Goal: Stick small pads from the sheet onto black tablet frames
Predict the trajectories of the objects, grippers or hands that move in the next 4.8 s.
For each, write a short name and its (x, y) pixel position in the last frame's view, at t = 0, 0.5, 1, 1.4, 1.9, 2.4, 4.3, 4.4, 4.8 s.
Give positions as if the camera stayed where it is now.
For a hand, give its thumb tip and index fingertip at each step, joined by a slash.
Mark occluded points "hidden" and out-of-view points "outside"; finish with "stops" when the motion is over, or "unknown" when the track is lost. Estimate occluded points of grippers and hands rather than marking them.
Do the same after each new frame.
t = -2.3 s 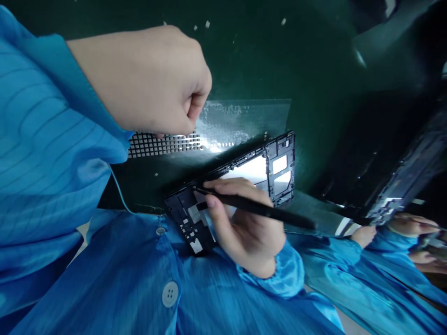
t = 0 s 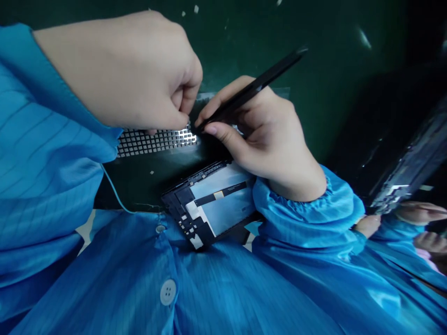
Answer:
black tweezers: (251, 89) (336, 156) (348, 125) (252, 97) (355, 147) (358, 155) (335, 223) (332, 232) (318, 275)
black tablet frame: (220, 198) (220, 198) (220, 198) (220, 198) (220, 198) (220, 198) hidden (237, 177) (292, 210)
left hand: (182, 121)/(168, 114) (172, 115)/(171, 108) (186, 99)/(162, 107) (175, 117)/(161, 101) (189, 103)/(165, 102) unknown
right hand: (191, 139)/(201, 118) (283, 152)/(290, 148) (249, 142)/(253, 135) (202, 134)/(203, 125) (301, 137)/(308, 138) (274, 145)/(282, 138) (295, 207)/(313, 206) unknown

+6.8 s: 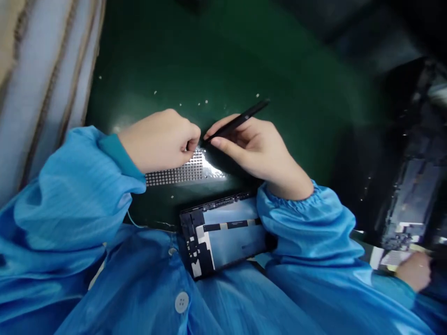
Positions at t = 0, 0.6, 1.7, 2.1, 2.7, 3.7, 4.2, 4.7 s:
black tweezers: (236, 122) (238, 124) (249, 134) (245, 130) (271, 218) (243, 133) (311, 210) (327, 184)
left hand: (183, 152)/(185, 157) (187, 150)/(185, 153) (196, 153)/(191, 152) (199, 157)/(191, 152) (202, 153)/(182, 153) (219, 151)/(186, 155) unknown
right hand: (205, 141)/(204, 135) (208, 142)/(205, 142) (216, 152)/(220, 145) (211, 146)/(211, 141) (232, 210)/(240, 203) (206, 154)/(211, 150) (277, 199)/(284, 195) (262, 179)/(266, 173)

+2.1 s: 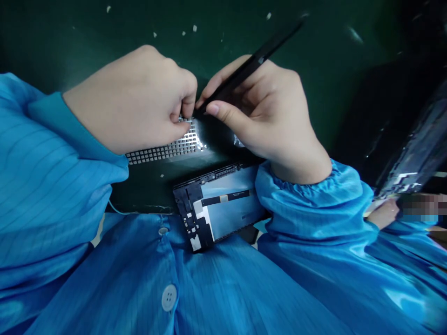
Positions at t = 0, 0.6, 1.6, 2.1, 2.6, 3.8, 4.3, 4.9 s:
black tweezers: (249, 66) (279, 188) (247, 73) (326, 172) (372, 132) (335, 167) (347, 123) (251, 89)
left hand: (186, 123)/(175, 119) (190, 114)/(165, 120) (214, 105)/(169, 122) unknown
right hand: (201, 102)/(200, 94) (232, 183)/(242, 175) (196, 115)/(201, 108) (283, 164)/(292, 159) (272, 141)/(279, 131) (292, 158)/(298, 154) (260, 138)/(262, 130) (208, 126)/(212, 116)

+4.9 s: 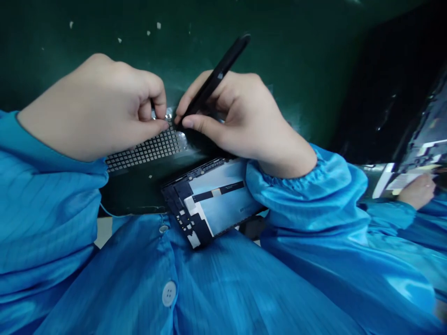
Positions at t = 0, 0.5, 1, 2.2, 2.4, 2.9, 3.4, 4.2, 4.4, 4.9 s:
black tweezers: (213, 80) (352, 213) (339, 227) hidden hidden outside (203, 91) (242, 186) (238, 192) (205, 97)
black tablet frame: (217, 198) (249, 187) (237, 182) hidden hidden hidden hidden hidden hidden hidden
black tablet frame: hidden hidden hidden outside hidden (244, 196) (220, 189) stops
left hand: (161, 124)/(152, 113) (210, 205)/(197, 173) (215, 212)/(191, 166) (104, 14)/(111, 21) outside (269, 194)/(240, 161) (148, 125)/(150, 131) (165, 124)/(157, 124) (160, 124)/(154, 124) (164, 124)/(160, 126)
right hand: (179, 124)/(182, 114) (312, 203)/(315, 202) (303, 211)/(313, 208) unknown

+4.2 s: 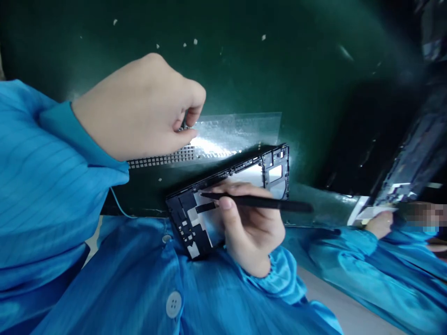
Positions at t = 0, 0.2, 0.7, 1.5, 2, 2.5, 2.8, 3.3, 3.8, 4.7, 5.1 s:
black tweezers: (257, 201) (252, 206) (238, 114) (271, 197) (269, 131) (240, 126) (346, 153) (316, 182) (240, 128) (325, 178) (310, 145)
left hand: (185, 129)/(177, 128) (180, 129)/(173, 127) (185, 130)/(179, 130) (195, 124)/(176, 130) (197, 127)/(178, 130) (191, 131)/(177, 130) (202, 123)/(175, 128) (186, 130)/(173, 121) (185, 127)/(174, 125) (188, 134)/(171, 120) (204, 130)/(175, 124)
right hand: (223, 197)/(233, 187) (208, 202)/(218, 193) (198, 141)/(203, 131) (226, 192)/(235, 187) (213, 160)/(212, 152) (197, 148)/(198, 143) (283, 150)/(289, 149) (263, 172)/(272, 164) (202, 152)/(201, 143) (275, 165)/(285, 161) (239, 160)/(241, 151)

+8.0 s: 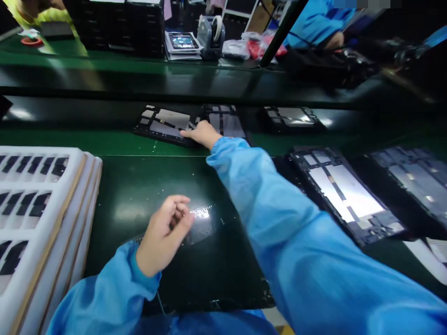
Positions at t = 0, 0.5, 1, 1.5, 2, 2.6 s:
black tweezers: hidden (330, 281) (205, 214) (182, 212) (184, 212) (217, 281)
black tablet frame: (168, 124) (209, 211) (218, 288) stops
left hand: (192, 215)/(190, 206) (198, 205)/(194, 196) (172, 226)/(170, 230) (170, 234)/(171, 237) (170, 231)/(169, 237) (173, 231)/(167, 235)
right hand: (187, 132)/(196, 125) (312, 245)/(319, 284) (196, 230)/(193, 230) (172, 230)/(172, 224) (181, 227)/(176, 226) (203, 282)/(196, 271)

